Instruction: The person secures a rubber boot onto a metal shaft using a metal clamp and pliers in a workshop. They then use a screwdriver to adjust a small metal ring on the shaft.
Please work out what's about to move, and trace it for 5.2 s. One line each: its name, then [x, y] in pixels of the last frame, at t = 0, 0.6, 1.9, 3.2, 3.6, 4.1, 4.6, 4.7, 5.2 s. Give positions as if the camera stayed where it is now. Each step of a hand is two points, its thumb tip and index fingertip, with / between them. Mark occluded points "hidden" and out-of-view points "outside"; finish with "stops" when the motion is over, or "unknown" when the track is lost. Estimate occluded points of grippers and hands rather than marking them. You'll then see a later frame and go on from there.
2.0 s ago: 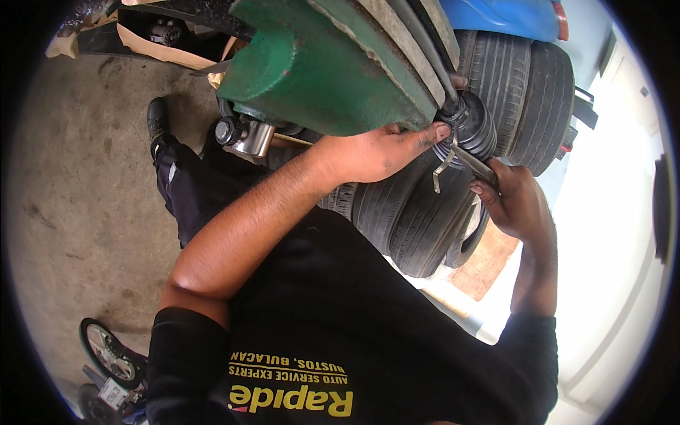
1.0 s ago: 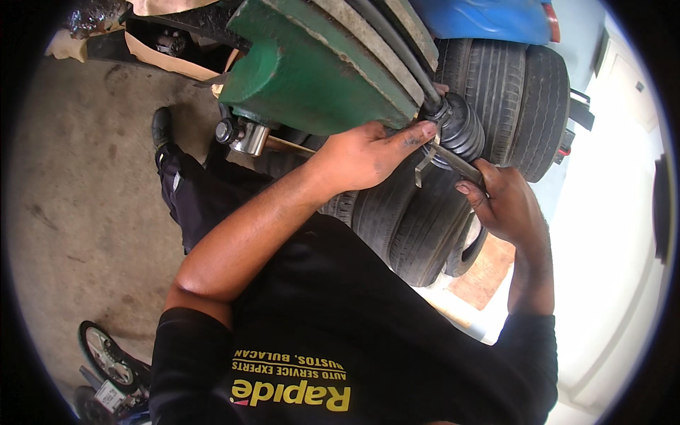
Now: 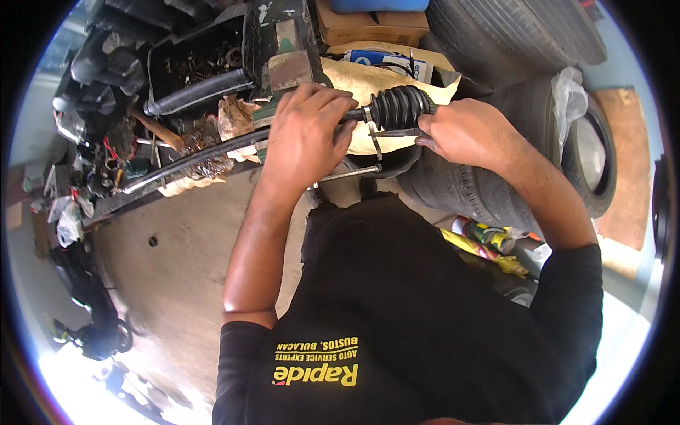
long-nose metal pliers: [410, 133] [406, 134] [397, 145] [395, 139] [396, 141] [400, 139] [403, 140] [403, 140] [438, 150]
left hand: [349, 124]/[350, 106] [358, 119]/[359, 104] [358, 120]/[355, 107] [361, 118]/[365, 103] [354, 123]/[364, 91] [354, 136]/[360, 104] [355, 136]/[357, 106] [355, 135]/[357, 106] [359, 130]/[359, 107]
right hand: [428, 142]/[439, 134] [435, 136]/[432, 133] [409, 161]/[419, 151] [426, 149]/[422, 144] [425, 151]/[422, 145] [427, 149]/[432, 145] [418, 153]/[430, 145] [417, 153]/[429, 146] [447, 166]/[459, 160]

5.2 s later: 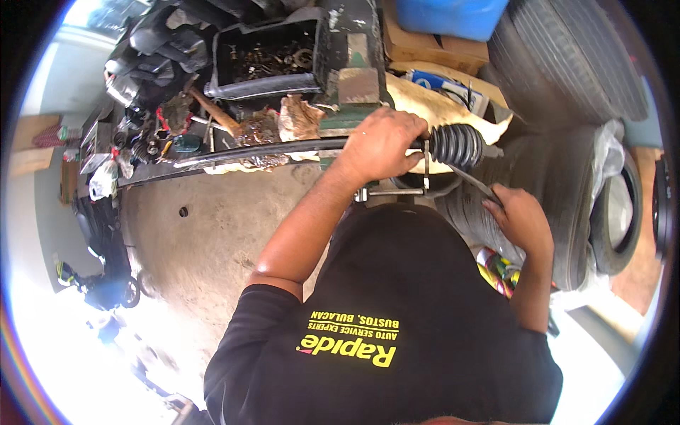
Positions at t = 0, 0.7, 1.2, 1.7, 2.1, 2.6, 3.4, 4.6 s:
long-nose metal pliers: [481, 187] [498, 143] [494, 102] [498, 106] [479, 99] [540, 121] [471, 195] [459, 184]
left hand: [415, 156]/[419, 135] [416, 157]/[419, 136] [428, 155]/[431, 148] [430, 155]/[432, 147] [422, 159]/[426, 148] [408, 154]/[414, 133] [413, 152]/[414, 130] [415, 148]/[419, 129]
right hand: [486, 204]/[498, 200] [491, 150]/[496, 136] [480, 106]/[480, 98] [483, 115]/[482, 108] [465, 106]/[470, 101] [525, 135]/[520, 121] [494, 222]/[471, 199] [471, 207]/[463, 184]

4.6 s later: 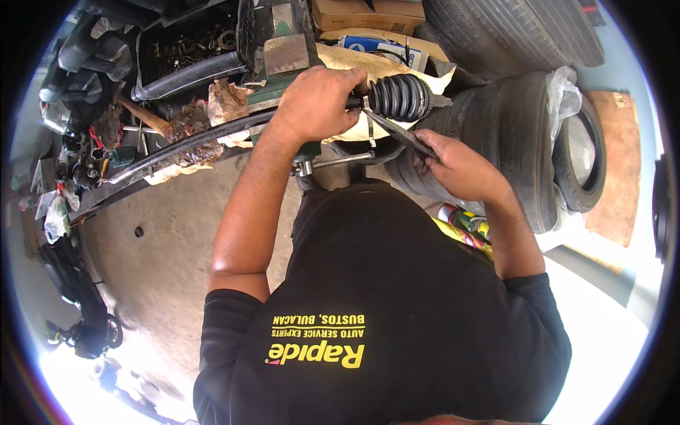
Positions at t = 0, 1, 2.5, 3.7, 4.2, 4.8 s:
long-nose metal pliers: [409, 139] [406, 123] [418, 122] [442, 122] [431, 119] [420, 116]
metal band clamp: [368, 116] [365, 120] [383, 112] [401, 116] [393, 119] [384, 122]
left hand: [355, 109]/[356, 88] [357, 107]/[355, 93] [380, 146]/[378, 151] [393, 150]/[381, 151] [363, 141]/[354, 126] [365, 112]/[366, 95]
right hand: [426, 160]/[413, 138] [431, 137]/[427, 128] [432, 138]/[440, 124] [441, 144]/[453, 133] [440, 138]/[446, 119] [437, 130]/[443, 112]

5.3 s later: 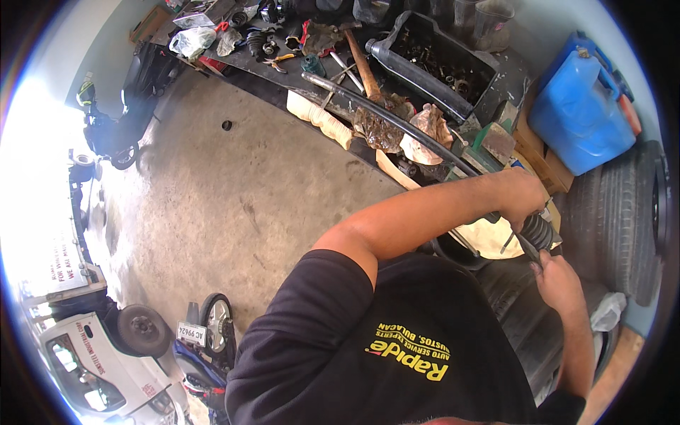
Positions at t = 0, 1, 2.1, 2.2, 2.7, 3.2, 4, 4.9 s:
left hand: [513, 227]/[524, 214] [513, 229]/[527, 218] [496, 200]/[514, 185] [495, 201]/[513, 185] [506, 217]/[528, 205] [508, 215]/[527, 205] [514, 220]/[524, 207] [514, 223]/[538, 214]

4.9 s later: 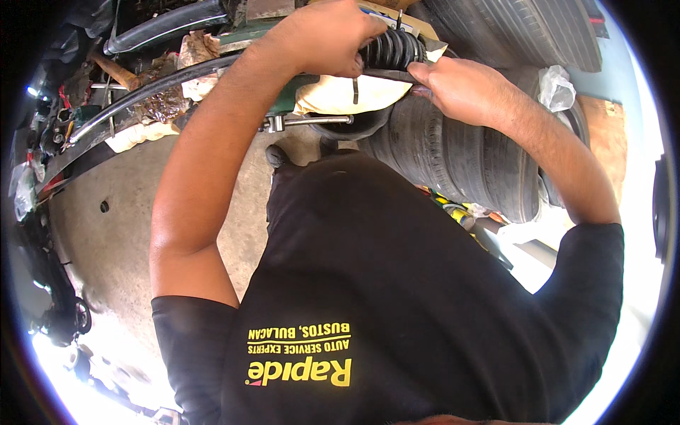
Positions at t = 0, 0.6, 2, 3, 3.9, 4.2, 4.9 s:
long-nose metal pliers: [397, 75] [394, 79] [407, 81] [416, 99] [393, 85] [386, 79] [379, 75]
metal band clamp: [356, 83] [351, 87] [371, 75] [380, 91] [356, 71] [350, 70] [346, 68]
yellow-handled screwdriver: hidden hidden hidden hidden hidden [411, 92] [367, 198]
left hand: [351, 62]/[379, 30] [351, 65]/[359, 37] [160, 158]/[156, 159] [131, 30]/[132, 31] unknown
right hand: [424, 92]/[421, 78] [416, 94]/[415, 80] [427, 98]/[430, 78] [434, 113]/[447, 104] [418, 103]/[428, 94] [412, 95]/[412, 84] [405, 91]/[404, 79]

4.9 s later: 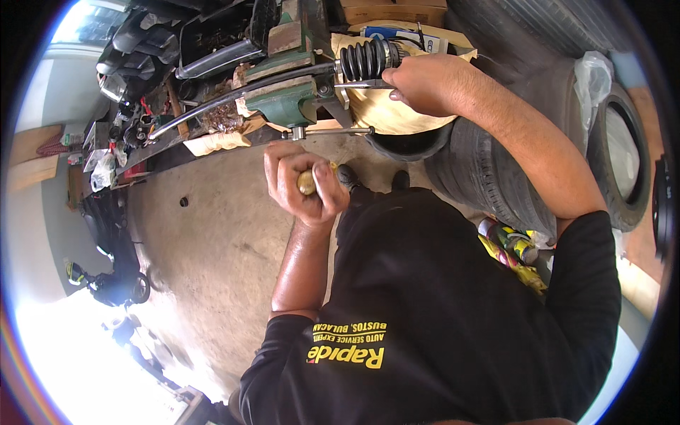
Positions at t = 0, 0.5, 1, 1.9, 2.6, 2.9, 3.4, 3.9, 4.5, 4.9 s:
yellow-handled screwdriver: [314, 178] [258, 222] [321, 174] [338, 158] [338, 159] [335, 162] [338, 159] [341, 157] [343, 156] [344, 153]
left hand: [321, 157]/[318, 163] [240, 231]/[240, 237] [337, 206]/[332, 186] [345, 183]/[331, 167] [344, 189]/[328, 162] [340, 191]/[324, 164] [342, 190]/[327, 161] [346, 189]/[331, 162] [350, 186]/[333, 159] [354, 185]/[335, 158]
right hand: [398, 94]/[402, 85] [402, 91]/[404, 86] [394, 95]/[398, 79] [393, 95]/[396, 79] [392, 94]/[394, 77] [394, 93]/[395, 75] [394, 92]/[394, 73] [394, 93]/[396, 75] [394, 99]/[396, 83] [395, 103]/[394, 81]

